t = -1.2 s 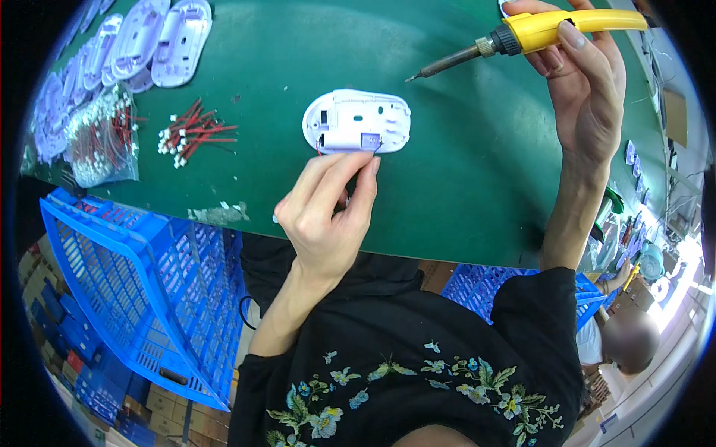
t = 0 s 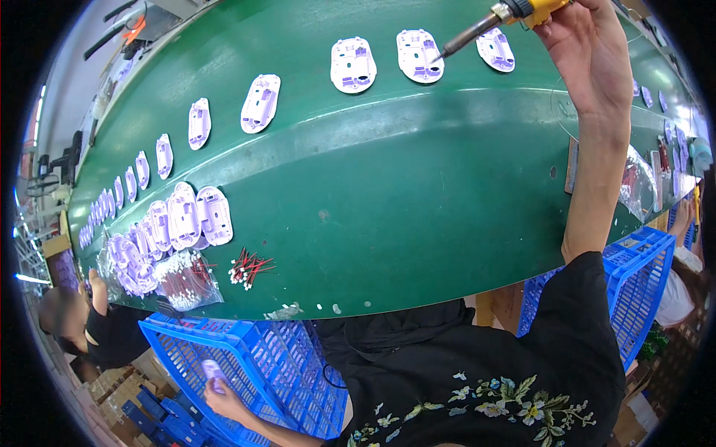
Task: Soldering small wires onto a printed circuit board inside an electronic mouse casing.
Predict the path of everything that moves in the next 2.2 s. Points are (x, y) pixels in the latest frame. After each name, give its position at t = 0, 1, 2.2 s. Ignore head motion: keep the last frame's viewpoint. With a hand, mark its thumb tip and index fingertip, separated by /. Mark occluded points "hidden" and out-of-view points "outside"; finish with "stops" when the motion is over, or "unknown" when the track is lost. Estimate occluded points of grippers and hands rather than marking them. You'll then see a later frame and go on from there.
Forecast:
yellow soldering iron: (537, 7) outside (323, 165)
lavender mouse casing: (420, 56) (437, 50) (328, 233)
left hand: (216, 380)/(208, 382) (456, 63)/(432, 53) (262, 270)/(258, 265)

